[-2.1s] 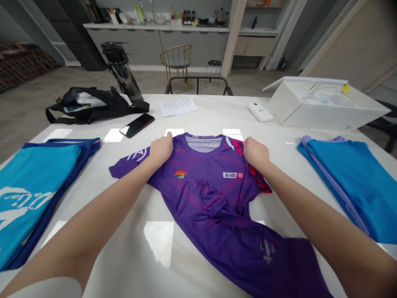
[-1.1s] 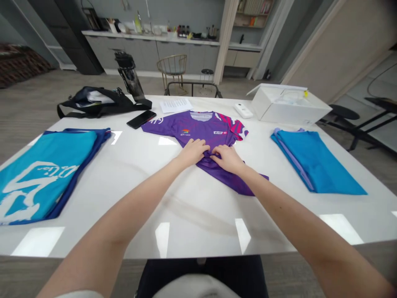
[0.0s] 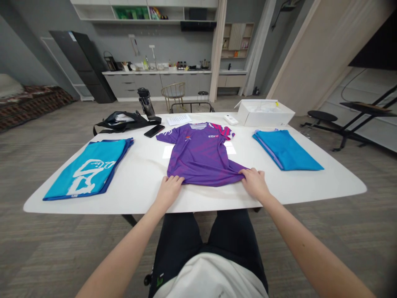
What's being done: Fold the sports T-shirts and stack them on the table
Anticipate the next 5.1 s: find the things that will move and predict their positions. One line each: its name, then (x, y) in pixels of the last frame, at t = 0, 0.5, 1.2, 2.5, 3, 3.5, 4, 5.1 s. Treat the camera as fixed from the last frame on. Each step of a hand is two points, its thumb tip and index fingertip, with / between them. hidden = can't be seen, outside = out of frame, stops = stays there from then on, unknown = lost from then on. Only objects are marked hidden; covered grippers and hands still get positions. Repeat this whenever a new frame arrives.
purple sports T-shirt with pink-striped sleeve: (200, 154) (203, 162) (205, 162) (205, 167) (206, 167) (205, 167) (204, 166) (202, 162)
left hand: (180, 184)/(184, 180) (161, 198)/(163, 195) (162, 203)/(168, 202) (168, 141)/(167, 142) (170, 139)/(172, 137) (171, 137)/(167, 137) (180, 134)/(178, 132) (192, 130)/(188, 127)
right hand: (245, 177)/(239, 174) (252, 194)/(247, 190) (260, 197)/(253, 198) (229, 133)/(229, 134) (249, 135)/(249, 133) (236, 134)/(237, 135) (225, 130)/(227, 129) (207, 129)/(210, 126)

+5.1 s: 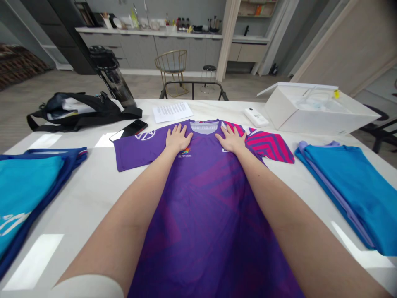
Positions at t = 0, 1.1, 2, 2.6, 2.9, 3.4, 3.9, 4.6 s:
purple sports T-shirt with pink-striped sleeve: (205, 186) (209, 186) (213, 197) (214, 203) (214, 202) (214, 204) (215, 198) (215, 198)
left hand: (192, 133)/(185, 126) (217, 224)/(214, 199) outside outside outside outside (203, 220)/(205, 209) (220, 158)/(221, 150)
right hand: (217, 134)/(222, 126) (217, 216)/(218, 192) outside outside outside outside (242, 220)/(238, 210) (262, 150)/(258, 147)

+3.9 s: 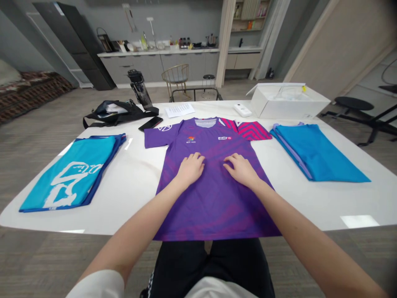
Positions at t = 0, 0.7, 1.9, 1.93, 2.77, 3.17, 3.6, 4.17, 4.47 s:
purple sports T-shirt with pink-striped sleeve: (212, 167) (212, 167) (211, 168) (211, 168) (212, 163) (207, 168) (206, 162) (205, 163) (203, 161)
left hand: (202, 165)/(204, 161) (214, 135)/(215, 131) (235, 120)/(236, 121) (235, 120)/(236, 121) unknown
right hand: (226, 164)/(225, 162) (244, 130)/(243, 130) (265, 123)/(265, 125) (265, 124)/(265, 125) (215, 113)/(212, 114) (216, 122)/(214, 122) (216, 113)/(218, 114) (220, 117)/(222, 120) (218, 113)/(218, 113)

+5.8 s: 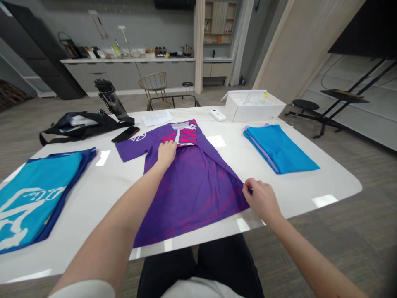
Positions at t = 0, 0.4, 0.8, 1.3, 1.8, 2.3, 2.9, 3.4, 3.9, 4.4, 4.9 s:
left hand: (173, 146)/(175, 146) (210, 174)/(215, 168) (240, 206)/(241, 205) (226, 209)/(231, 205) (198, 227)/(202, 222) (198, 229)/(203, 223) (199, 234)/(202, 228) (172, 168)/(174, 167) (171, 138)/(166, 138) (168, 133)/(168, 134) (156, 127)/(155, 127)
right hand: (245, 185)/(245, 189) (236, 200)/(232, 194) (251, 212)/(247, 211) (245, 209)/(242, 204) (241, 218)/(233, 215) (234, 218)/(230, 216) (237, 224)/(230, 219) (220, 177)/(220, 179) (194, 126)/(192, 125) (194, 124)/(195, 125) (191, 120)/(192, 121)

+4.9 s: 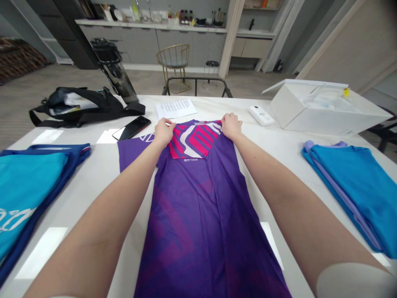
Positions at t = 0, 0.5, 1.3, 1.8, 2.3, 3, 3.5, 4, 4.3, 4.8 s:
purple sports T-shirt with pink-striped sleeve: (200, 190) (201, 196) (207, 248) (218, 277) (217, 294) (212, 276) (205, 251) stops
left hand: (174, 124)/(172, 124) (220, 203)/(228, 200) outside outside outside outside outside/(212, 267) outside/(222, 291) outside (155, 201)/(160, 194)
right hand: (223, 119)/(223, 120) (223, 150)/(221, 145) outside outside outside outside (246, 252)/(242, 235) (229, 285)/(227, 246) (246, 297)/(236, 268) (204, 207)/(202, 205)

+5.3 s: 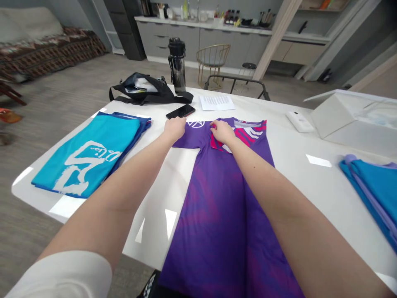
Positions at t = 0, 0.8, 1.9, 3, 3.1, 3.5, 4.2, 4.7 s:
purple sports T-shirt with pink-striped sleeve: (233, 182) (233, 173) (237, 182) (241, 177) (241, 177) (248, 182) (258, 207) (264, 227)
left hand: (181, 126)/(183, 125) (192, 117)/(188, 117) (225, 131)/(228, 128) (231, 123)/(230, 120) (233, 126)/(232, 123) (241, 145)/(240, 142) (211, 200)/(209, 195) (202, 244)/(202, 239)
right hand: (213, 129)/(211, 126) (216, 115)/(213, 115) (250, 155)/(251, 156) (264, 133)/(265, 128) (264, 135)/(267, 128) (249, 148)/(246, 145) (226, 192)/(217, 183) (224, 205)/(220, 199)

